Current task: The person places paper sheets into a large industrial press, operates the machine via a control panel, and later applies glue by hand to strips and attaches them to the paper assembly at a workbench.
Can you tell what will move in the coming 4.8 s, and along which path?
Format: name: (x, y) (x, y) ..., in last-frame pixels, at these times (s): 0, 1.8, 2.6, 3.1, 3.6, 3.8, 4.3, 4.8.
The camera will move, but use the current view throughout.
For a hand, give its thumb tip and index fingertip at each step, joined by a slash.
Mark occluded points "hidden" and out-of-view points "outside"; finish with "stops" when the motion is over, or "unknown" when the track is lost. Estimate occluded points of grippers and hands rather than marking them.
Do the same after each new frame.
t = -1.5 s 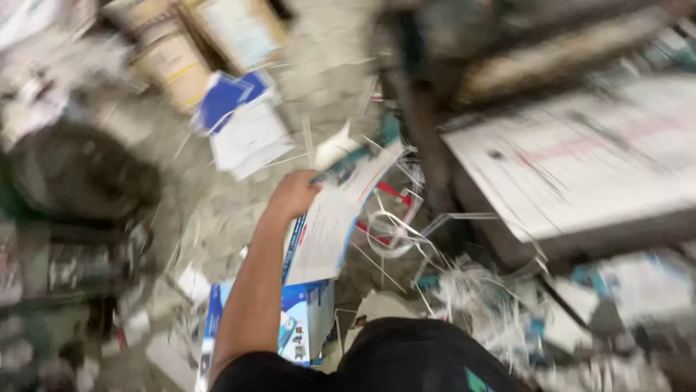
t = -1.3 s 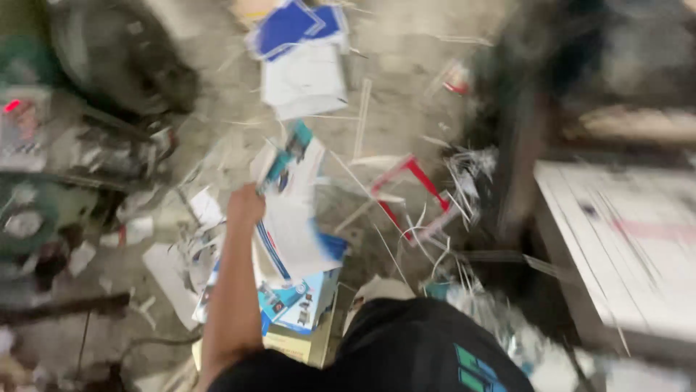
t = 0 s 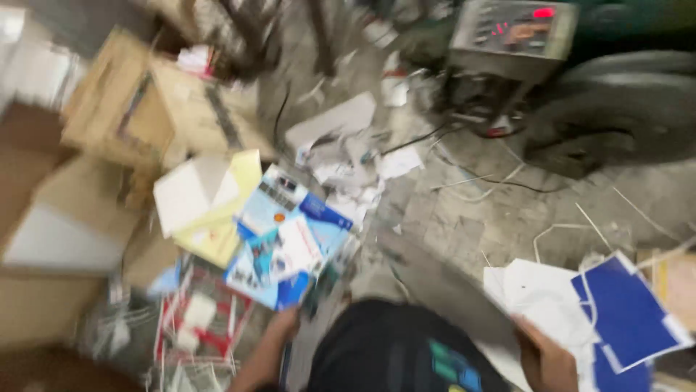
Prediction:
printed folder sheet with blank white back: (457, 299) hidden outside outside outside outside outside outside
blue and white radiology folder sheet: (318, 305) outside outside stops
left hand: (294, 311)/(298, 298) outside outside outside outside outside outside outside

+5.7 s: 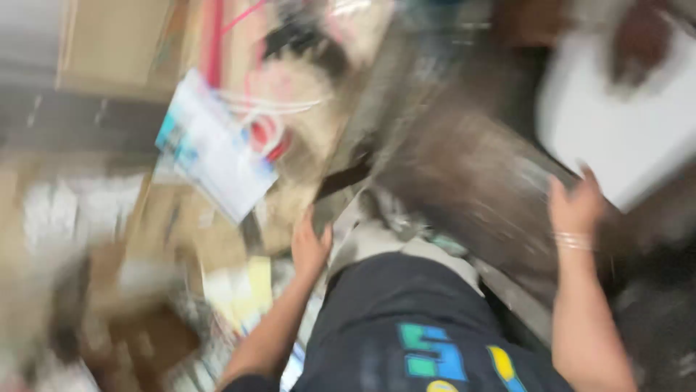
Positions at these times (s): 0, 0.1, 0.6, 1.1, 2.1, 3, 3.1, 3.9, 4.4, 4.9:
blue and white radiology folder sheet: (215, 147) (215, 147) (215, 147) (203, 146) (15, 265) (604, 183) (629, 173) (618, 96) (568, 96) (568, 96)
left hand: (329, 225)/(309, 204) (282, 214)/(253, 212) (227, 183)/(231, 196) (208, 187)/(189, 177) (6, 318)/(19, 309) (449, 89)/(447, 71) (498, 86)/(492, 69) (550, 32)/(547, 15) (395, 169)/(395, 146) (202, 160)/(195, 178)
right hand: (552, 180)/(582, 166) (518, 186)/(538, 167) (356, 218)/(361, 201) (263, 215)/(259, 197) (156, 252)/(127, 248) (682, 313)/(653, 268) outside (632, 169)/(643, 171) (625, 179)/(627, 181) (485, 212)/(501, 205)

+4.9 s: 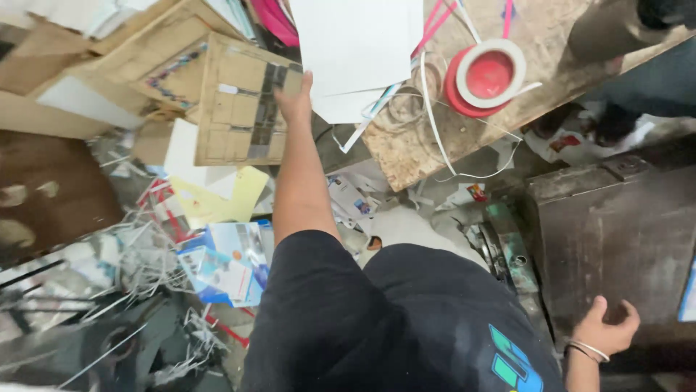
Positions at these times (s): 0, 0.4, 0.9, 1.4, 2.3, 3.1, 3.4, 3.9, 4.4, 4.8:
large white sheet with cut corners: (359, 38) (335, 18) (645, 61) outside outside outside outside outside outside outside
smaller white sheet with printed back: (359, 60) (328, 40) (464, 104) outside outside outside outside outside outside outside
left hand: (310, 73)/(275, 84) (302, 36)/(297, 25) (368, 123)/(368, 80) (637, 235)/(654, 218) (664, 284)/(667, 267) (662, 297)/(675, 282) (672, 310)/(685, 291) (642, 301)/(651, 282) (576, 249)/(579, 231) (373, 68)/(388, 19)
right hand: (600, 303)/(621, 307) (546, 245)/(561, 239) (590, 201)/(594, 172) (694, 373)/outside outside (686, 294)/(688, 293) outside (674, 243)/outside (683, 244)/outside (695, 249)/outside

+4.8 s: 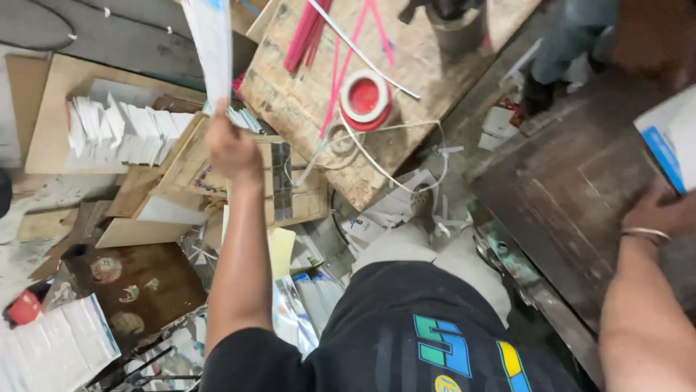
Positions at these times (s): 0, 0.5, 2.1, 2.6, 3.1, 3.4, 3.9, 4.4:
smaller white sheet with printed back: (212, 44) (321, 95) hidden hidden hidden hidden hidden hidden
left hand: (229, 130)/(219, 101) (398, 170)/(389, 144) unknown
right hand: (656, 181)/outside (650, 186)/outside (633, 182)/outside (635, 179)/outside (637, 186)/outside (644, 182)/outside (644, 186)/outside (649, 188)/outside

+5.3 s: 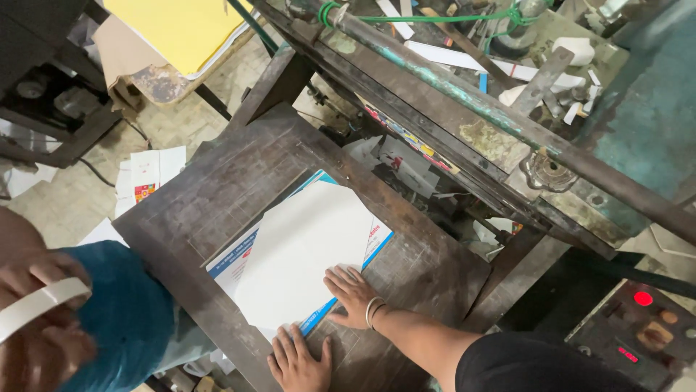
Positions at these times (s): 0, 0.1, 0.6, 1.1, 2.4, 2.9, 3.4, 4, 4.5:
right hand: (331, 317)/(327, 276) (330, 316)/(327, 276) (330, 317)/(327, 275) (330, 315)/(328, 274) (334, 318)/(330, 276) (372, 323)/(362, 301) (670, 267)/outside (624, 236)/(649, 248) (614, 241)/(632, 248)

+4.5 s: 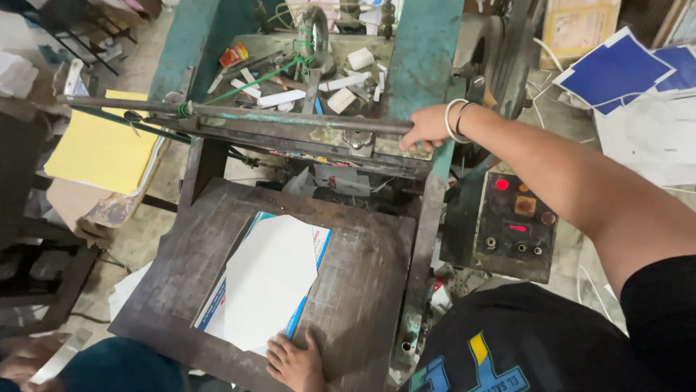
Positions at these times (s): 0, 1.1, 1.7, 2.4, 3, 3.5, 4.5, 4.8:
right hand: (403, 150)/(421, 149) (403, 153)/(430, 149) (403, 152)/(435, 149) (402, 128)/(417, 125) (418, 109)/(419, 108) (419, 103)/(420, 101) (425, 96)/(427, 94) (428, 93)/(429, 92)

